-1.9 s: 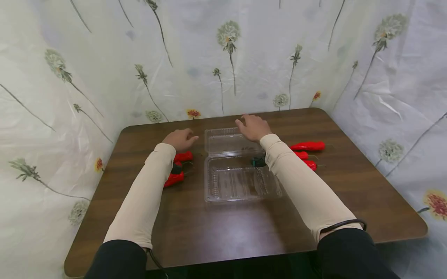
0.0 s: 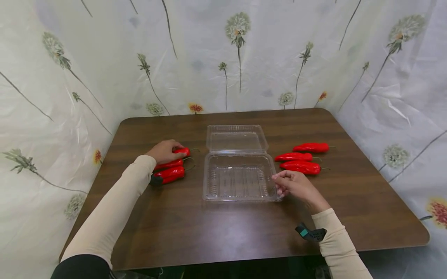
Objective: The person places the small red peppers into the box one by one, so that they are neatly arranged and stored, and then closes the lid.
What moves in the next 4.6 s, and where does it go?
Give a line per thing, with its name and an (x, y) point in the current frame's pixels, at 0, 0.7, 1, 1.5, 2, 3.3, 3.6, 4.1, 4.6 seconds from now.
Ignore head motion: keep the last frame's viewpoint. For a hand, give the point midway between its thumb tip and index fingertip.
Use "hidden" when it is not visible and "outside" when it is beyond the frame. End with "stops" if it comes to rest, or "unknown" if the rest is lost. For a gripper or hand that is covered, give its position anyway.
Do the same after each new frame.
small red pepper: (176, 153) (175, 151) (174, 148) (177, 146) (191, 147) (228, 157) (236, 161) (238, 165) (239, 166)
left hand: (195, 151) (193, 149) (192, 147) (195, 146) (208, 147) (243, 159) (252, 163) (253, 166) (254, 167)

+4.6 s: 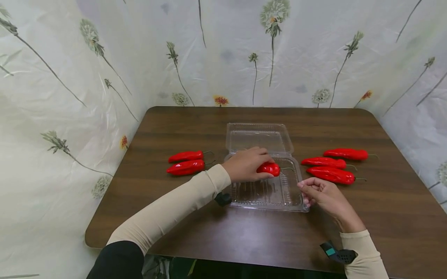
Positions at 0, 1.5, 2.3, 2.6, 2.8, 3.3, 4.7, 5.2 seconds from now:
small red pepper: (263, 168) (264, 178) (260, 180) stops
left hand: (279, 170) (276, 178) (275, 173) (270, 170) (266, 168) (251, 161) (202, 153) (204, 154)

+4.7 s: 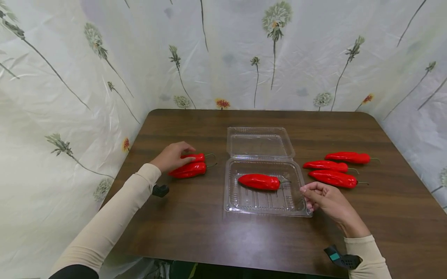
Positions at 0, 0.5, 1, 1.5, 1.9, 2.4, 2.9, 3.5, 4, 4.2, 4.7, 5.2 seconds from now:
small red pepper: (190, 159) (190, 157) (191, 157) (191, 157) (193, 156) (197, 156) (203, 157) (210, 159) (221, 161) (225, 163) (242, 172) (255, 183)
left hand: (204, 155) (206, 156) (207, 157) (208, 156) (209, 156) (214, 156) (220, 156) (227, 158) (238, 162) (242, 164) (260, 173) (274, 183)

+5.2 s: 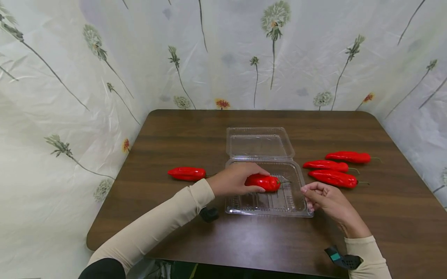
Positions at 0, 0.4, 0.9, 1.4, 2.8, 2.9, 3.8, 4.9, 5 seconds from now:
small red pepper: (254, 183) (261, 188) (260, 193) (259, 194) (257, 189) stops
left hand: (273, 183) (275, 188) (273, 191) (273, 193) (267, 188) (265, 187) (244, 170) (210, 166) (209, 166)

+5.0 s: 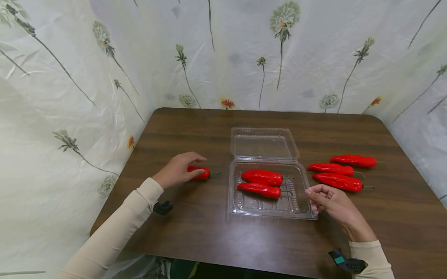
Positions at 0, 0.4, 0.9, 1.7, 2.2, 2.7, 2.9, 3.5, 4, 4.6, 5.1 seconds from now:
small red pepper: (195, 173) (195, 173) (193, 172) (195, 173) (195, 172) (194, 170) (195, 170) (202, 170) (216, 172) (241, 182) (255, 187)
left hand: (213, 166) (210, 167) (210, 169) (213, 172) (213, 172) (212, 170) (213, 170) (221, 171) (234, 173) (259, 182) (270, 188)

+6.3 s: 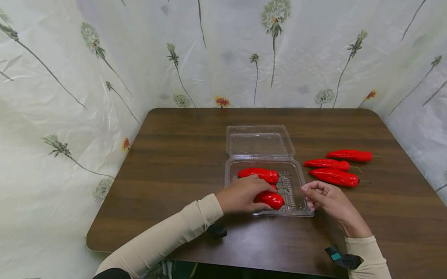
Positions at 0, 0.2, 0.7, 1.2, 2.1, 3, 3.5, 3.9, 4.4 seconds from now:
left hand: (279, 199) (280, 199) (280, 200) (279, 204) (274, 192) (229, 179) (235, 193) stops
right hand: (308, 187) (308, 187) (308, 187) (308, 187) (308, 187) (307, 187) (308, 188) (310, 188) (321, 178)

